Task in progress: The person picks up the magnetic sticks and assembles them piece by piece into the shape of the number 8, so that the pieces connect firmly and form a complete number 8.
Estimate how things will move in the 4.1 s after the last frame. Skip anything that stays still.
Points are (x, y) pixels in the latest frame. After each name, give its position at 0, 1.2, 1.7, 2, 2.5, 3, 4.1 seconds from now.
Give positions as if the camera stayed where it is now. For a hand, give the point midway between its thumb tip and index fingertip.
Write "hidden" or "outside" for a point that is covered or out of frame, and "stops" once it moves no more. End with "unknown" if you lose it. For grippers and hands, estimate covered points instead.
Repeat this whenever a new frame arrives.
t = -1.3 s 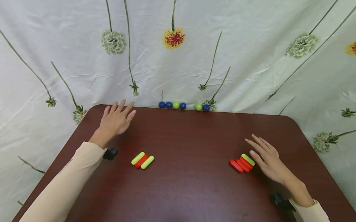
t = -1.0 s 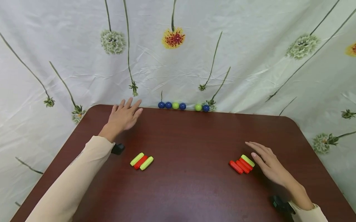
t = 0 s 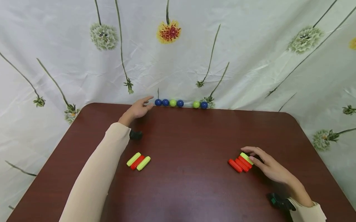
blue magnetic ball: (158, 102) (159, 102) (158, 102) (158, 102) (157, 102) (156, 102) (171, 123)
left hand: (146, 101) (153, 101) (153, 101) (152, 101) (151, 100) (151, 101) (166, 123)

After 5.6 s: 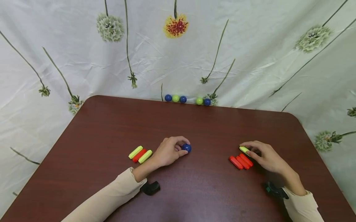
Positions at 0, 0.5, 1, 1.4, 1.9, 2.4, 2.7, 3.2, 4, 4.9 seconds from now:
yellow magnetic stick: (246, 151) (244, 147) (235, 145) (228, 147) (218, 146) (206, 147) (203, 148) (199, 148) stops
right hand: (236, 150) (234, 146) (226, 145) (218, 146) (208, 146) (195, 147) (192, 147) (189, 148) (188, 149) (209, 118)

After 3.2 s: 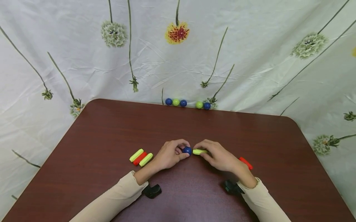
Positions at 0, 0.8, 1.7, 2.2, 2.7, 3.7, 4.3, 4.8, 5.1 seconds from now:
blue magnetic ball: (207, 106) (207, 106) (207, 106) (207, 106) (206, 106) (212, 107) (216, 112) (213, 127) (212, 138)
right hand: (189, 152) (189, 152) (209, 122) (204, 107) (199, 105) (203, 106) (206, 111) (204, 127) (203, 140)

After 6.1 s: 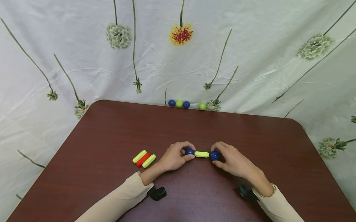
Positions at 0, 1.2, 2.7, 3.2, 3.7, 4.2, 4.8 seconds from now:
red magnetic stick: (249, 165) (249, 165) (249, 165) (249, 165) (249, 165) (249, 162) (242, 159)
right hand: (205, 157) (203, 157) (225, 157) (238, 162) (239, 163) (239, 160) (232, 158)

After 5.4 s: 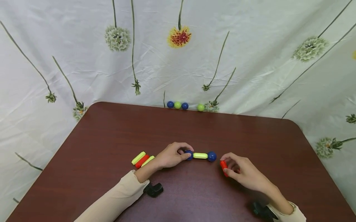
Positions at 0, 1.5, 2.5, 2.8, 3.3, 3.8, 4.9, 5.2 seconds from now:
red magnetic stick: (224, 168) (214, 169) stops
left hand: (185, 153) (185, 153) (185, 154) (182, 149) (176, 141) (163, 147) (145, 162) (146, 163)
right hand: (214, 165) (207, 160) (203, 159) stops

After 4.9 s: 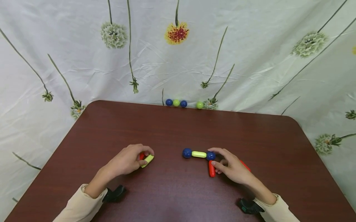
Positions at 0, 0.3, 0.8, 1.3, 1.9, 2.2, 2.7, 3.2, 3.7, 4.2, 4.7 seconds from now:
yellow magnetic stick: (147, 161) (148, 161) (150, 162) (152, 160) (156, 160) (161, 163) (167, 162) (174, 166) (182, 165) (185, 165) (185, 165)
left hand: (143, 160) (144, 161) (147, 161) (149, 158) (152, 159) (156, 163) (162, 160) (170, 164) (177, 165) (181, 165) (180, 165)

